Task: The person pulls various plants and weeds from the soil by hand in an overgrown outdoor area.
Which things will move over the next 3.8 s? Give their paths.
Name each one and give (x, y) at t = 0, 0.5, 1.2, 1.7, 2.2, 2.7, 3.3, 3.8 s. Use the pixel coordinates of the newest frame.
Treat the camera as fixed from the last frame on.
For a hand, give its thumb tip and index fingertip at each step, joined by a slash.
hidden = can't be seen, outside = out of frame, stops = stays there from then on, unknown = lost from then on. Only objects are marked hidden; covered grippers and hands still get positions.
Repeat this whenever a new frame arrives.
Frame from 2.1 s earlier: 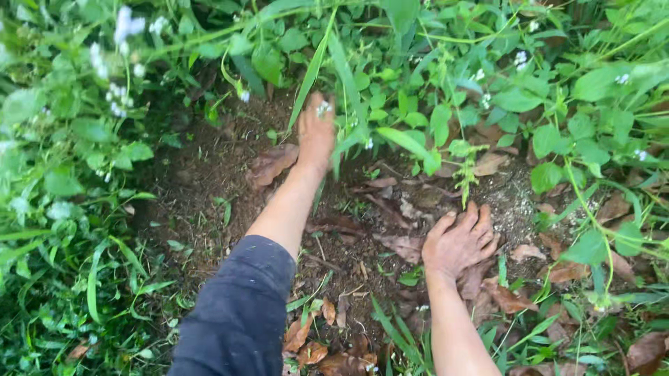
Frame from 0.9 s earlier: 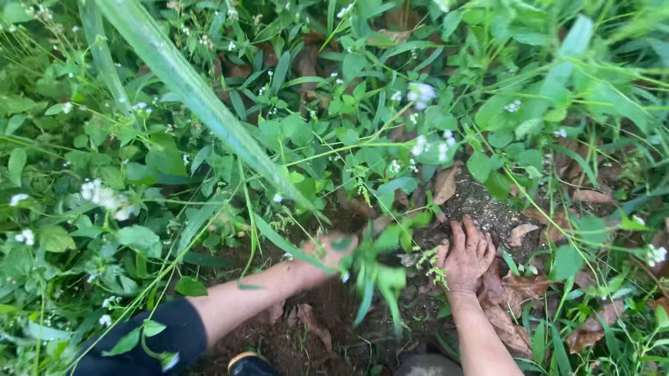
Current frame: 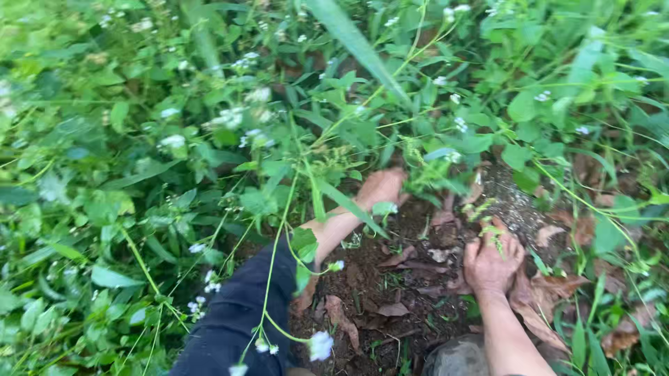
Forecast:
bunch of white-flowered weeds: (423, 172) (345, 147) (355, 201) (339, 182) (305, 165) (335, 148) (366, 148) (307, 99)
left hand: (405, 197)/(401, 181) (310, 168)/(313, 147) (283, 238)/(274, 212) (289, 206)/(289, 184) (217, 144)/(220, 144) (274, 148)/(254, 125) (312, 161)/(314, 153) (255, 81)/(243, 70)

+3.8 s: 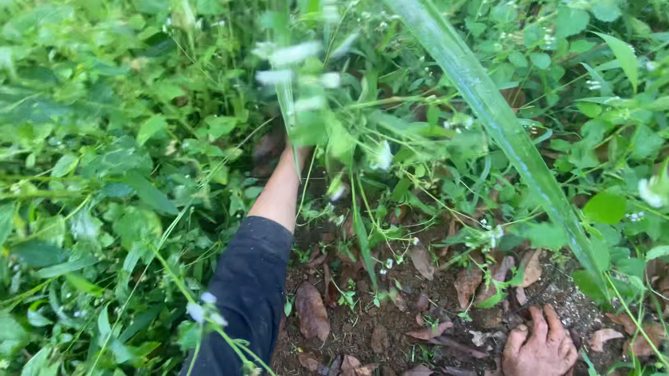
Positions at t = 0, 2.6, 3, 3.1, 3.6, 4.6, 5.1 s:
bunch of white-flowered weeds: (361, 131) (365, 78) (436, 144) (413, 123) (404, 75) (568, 261) outside
left hand: (310, 103)/(300, 89) (291, 89)/(292, 75) (371, 171)/(370, 169) (354, 152)/(354, 141) (339, 81)/(342, 78) (468, 292)/(472, 282) outside

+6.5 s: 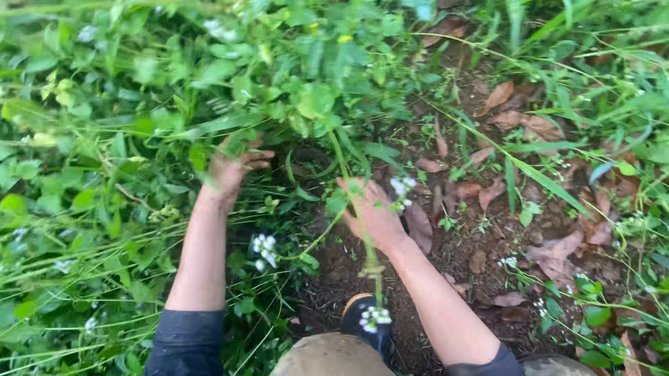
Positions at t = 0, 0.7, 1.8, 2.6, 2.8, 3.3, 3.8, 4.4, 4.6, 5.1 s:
large bundle of long-stemmed weeds: hidden (188, 217) (259, 149) (299, 80) (352, 27) (259, 55) (292, 75) (275, 28) (275, 96) (331, 114)
left hand: (241, 141)/(247, 129) (259, 164)/(265, 160) (313, 170)/(319, 169) (300, 179)/(305, 177) (303, 175)/(307, 174) (268, 186)/(275, 187) (267, 167)/(271, 167) (270, 179)/(274, 180) (282, 183)/(286, 181) (303, 190)/(306, 190)
right hand: (342, 209)/(346, 183) (295, 239)/(300, 238) (365, 179)/(371, 172) (353, 118)/(356, 116) (370, 93)/(372, 87) (284, 120)/(284, 113) (359, 137)/(360, 115) (323, 94)/(324, 85) (364, 138)/(365, 108) (431, 163)/(436, 161)

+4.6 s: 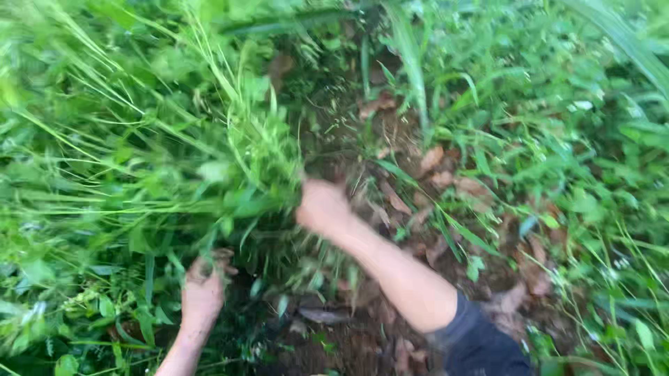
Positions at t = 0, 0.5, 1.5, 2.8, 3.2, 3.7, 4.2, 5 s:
large bundle of long-stemmed weeds: (214, 172) (259, 182) (306, 222) (375, 173) (373, 183) (399, 182) (626, 249) outside
left hand: (221, 260)/(227, 257) (243, 267)/(247, 265) (248, 285)/(250, 281) (310, 281)/(313, 278) (398, 288)/(399, 284) (375, 277)/(373, 269) (666, 368)/outside outside
right hand: (308, 208)/(307, 179) (373, 230)/(378, 226) (436, 258)/(441, 255) (495, 216)/(495, 216) (515, 227)/(524, 198) (540, 297)/(545, 293) outside outside

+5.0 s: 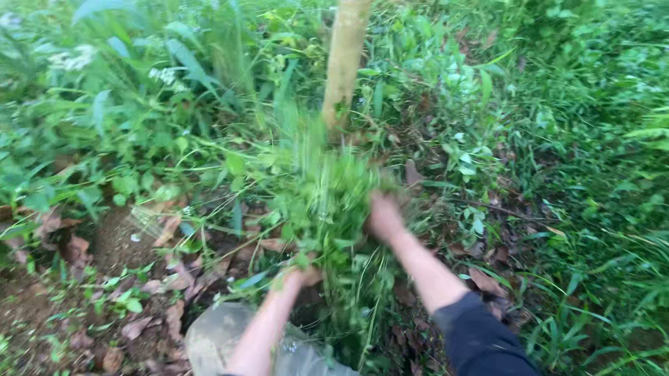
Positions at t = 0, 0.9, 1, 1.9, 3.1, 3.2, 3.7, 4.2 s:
bunch of leafy weeds with roots: hidden hidden hidden (141, 141) (167, 118) (154, 119) (35, 173) outside
left hand: (333, 265)/(330, 244) (209, 262)/(211, 254) (185, 265)/(187, 256) (151, 165)/(148, 152) (185, 140)/(181, 135) (180, 143)/(178, 137) (13, 200)/(16, 201) outside
right hand: (362, 215)/(365, 186) (344, 276)/(329, 250) (332, 260)/(321, 242) (274, 189)/(287, 171) (270, 191)/(282, 174) (266, 187)/(280, 173) (265, 187)/(283, 172) (269, 188)/(285, 173)

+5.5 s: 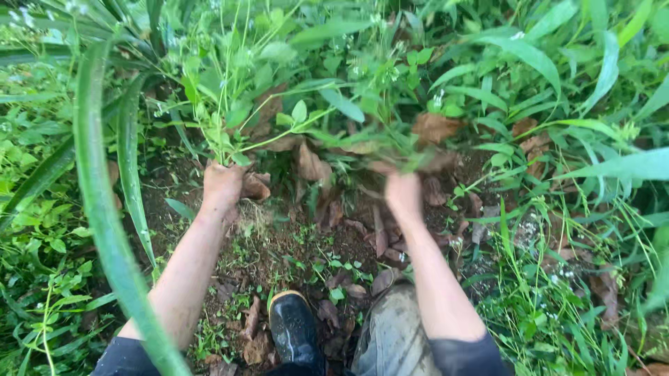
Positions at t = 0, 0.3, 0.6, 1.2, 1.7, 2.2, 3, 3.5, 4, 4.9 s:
bunch of leafy weeds with roots: (228, 115) (194, 105) (187, 124) (183, 117) (198, 99) (216, 109) (205, 91) (187, 78) (182, 82) (182, 95)
handful of grass and dead leaves: (387, 151) (337, 161) (343, 144) (288, 151) (353, 114) (370, 129) (342, 135) (303, 99) (298, 121) (260, 140)
left hand: (249, 154)/(250, 156) (207, 142)/(209, 137) (200, 158)/(205, 160) (192, 158)/(191, 158) (206, 136)/(208, 138) (229, 143)/(228, 144) (217, 123)/(217, 124) (199, 112)/(196, 115) (192, 120)/(189, 120) (189, 132)/(188, 130)
right hand: (389, 168)/(383, 173) (335, 175)/(350, 136) (343, 152)/(344, 143) (281, 166)/(285, 157) (343, 129)/(342, 112) (359, 130)/(362, 117) (335, 137)/(331, 126) (303, 116)/(302, 107) (284, 119)/(287, 109) (254, 138)/(246, 129)

